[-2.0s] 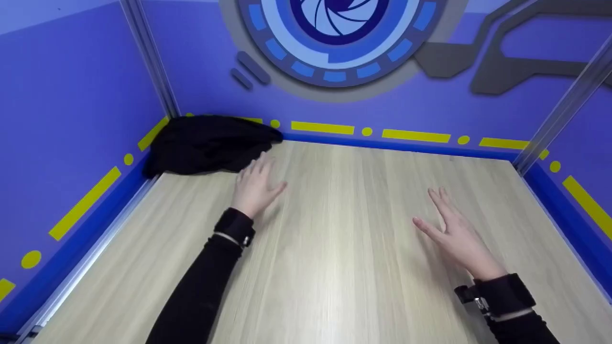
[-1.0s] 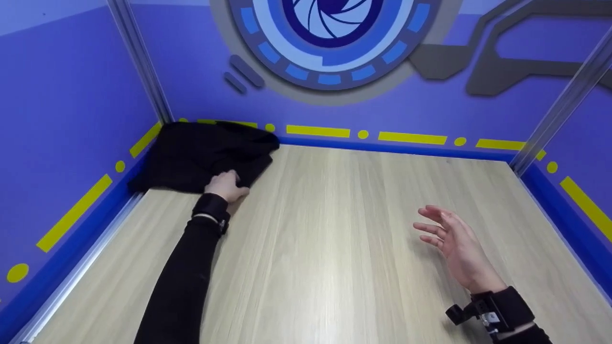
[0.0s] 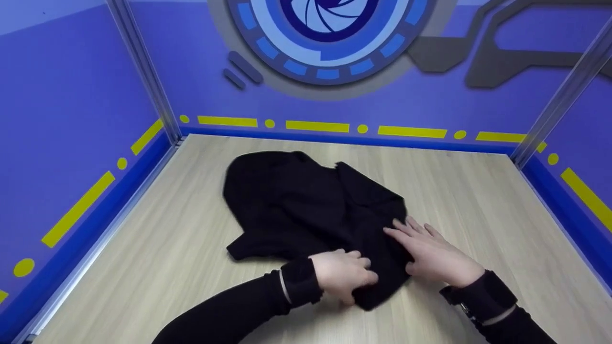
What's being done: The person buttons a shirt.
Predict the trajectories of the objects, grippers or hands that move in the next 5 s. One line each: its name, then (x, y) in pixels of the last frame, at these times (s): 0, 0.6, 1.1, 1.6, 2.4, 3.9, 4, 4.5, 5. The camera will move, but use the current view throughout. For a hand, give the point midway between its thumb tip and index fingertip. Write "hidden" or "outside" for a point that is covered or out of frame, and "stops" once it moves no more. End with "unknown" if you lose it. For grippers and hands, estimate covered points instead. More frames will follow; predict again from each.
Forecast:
black short-sleeved button shirt: (314, 216) (320, 211) (320, 217) (325, 219) (356, 218) (372, 237) (371, 246) (365, 231) (355, 209)
left hand: (359, 296) (307, 250) (274, 244) (262, 243) (253, 231) (291, 207) (290, 208) (290, 170) (283, 199)
right hand: (402, 249) (416, 241) (428, 233) (450, 231) (467, 237) (444, 210) (444, 212) (450, 170) (441, 226)

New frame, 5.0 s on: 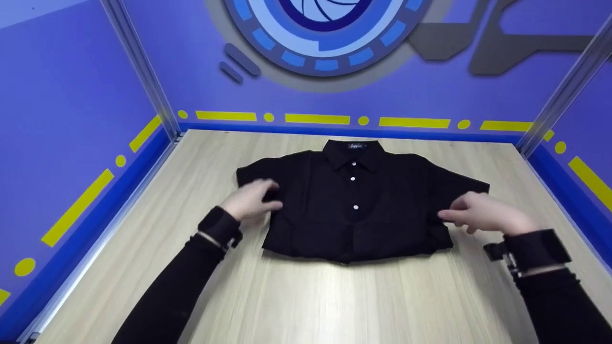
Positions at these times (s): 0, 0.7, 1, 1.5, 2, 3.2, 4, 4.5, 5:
black short-sleeved button shirt: (356, 203) (354, 202) (352, 200) (354, 194) (351, 194) (358, 208) (355, 217) (355, 195) (354, 197)
left hand: (282, 194) (278, 225) (285, 205) (294, 203) (285, 187) (285, 196) (281, 207) (281, 194) (286, 196)
right hand: (444, 219) (445, 239) (447, 212) (430, 213) (431, 213) (436, 213) (435, 235) (450, 208) (449, 213)

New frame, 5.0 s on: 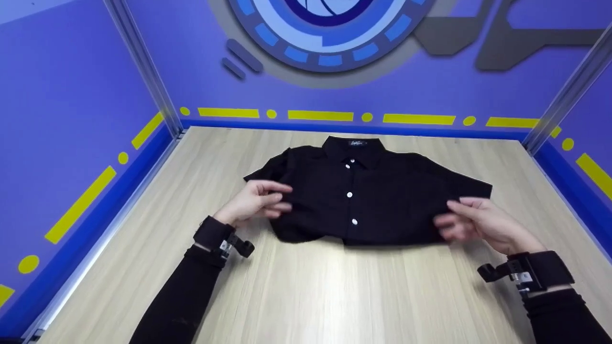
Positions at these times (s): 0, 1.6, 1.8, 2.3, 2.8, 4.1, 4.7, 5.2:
black short-sleeved button shirt: (358, 195) (353, 216) (353, 217) (359, 219) (356, 216) stops
right hand: (454, 211) (457, 211) (455, 205) (445, 196) (421, 205) (374, 193) (369, 198) (378, 187)

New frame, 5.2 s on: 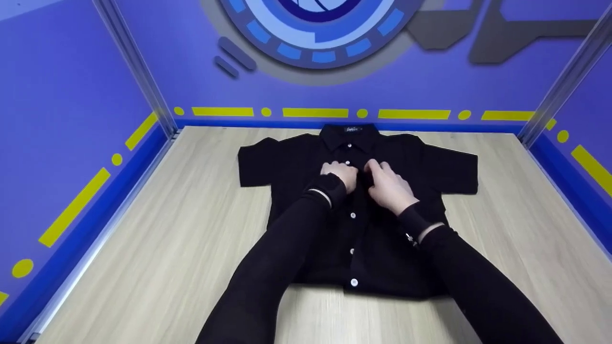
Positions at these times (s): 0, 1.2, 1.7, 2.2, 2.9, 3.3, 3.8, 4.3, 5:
black short-sleeved button shirt: (356, 210) (355, 211) (354, 214) (355, 216) (356, 224) stops
left hand: (356, 181) (355, 221) (363, 267) (313, 250) (268, 192) (257, 185) (290, 183) (348, 176) (361, 171)
right hand: (373, 183) (359, 188) (355, 216) (389, 216) (441, 200) (450, 195) (362, 174) (365, 175) (373, 173)

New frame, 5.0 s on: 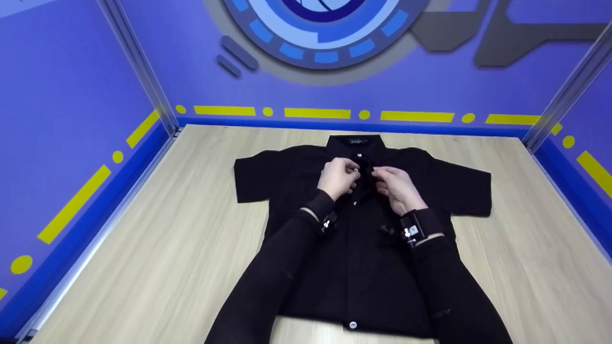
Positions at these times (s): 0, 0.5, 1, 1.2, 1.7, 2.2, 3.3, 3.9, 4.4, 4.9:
right hand: (374, 176) (370, 170) (368, 171) (367, 173) (365, 173) (363, 173) (362, 173) (362, 172) stops

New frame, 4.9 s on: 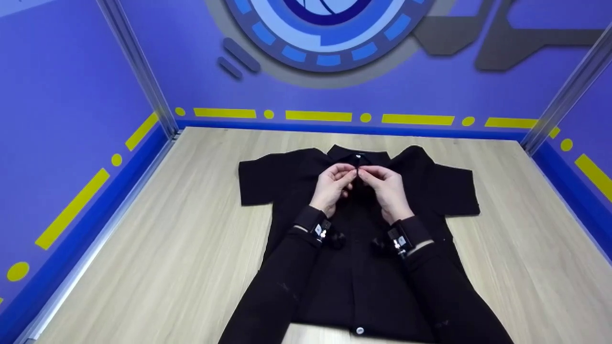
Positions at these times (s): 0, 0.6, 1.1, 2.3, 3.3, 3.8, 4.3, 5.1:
left hand: (359, 174) (361, 176) (361, 176) (360, 177) (359, 180) (356, 203) (363, 212) (362, 208)
right hand: (362, 173) (363, 174) (361, 178) (362, 174) (365, 189) (365, 209) (366, 207) (370, 208)

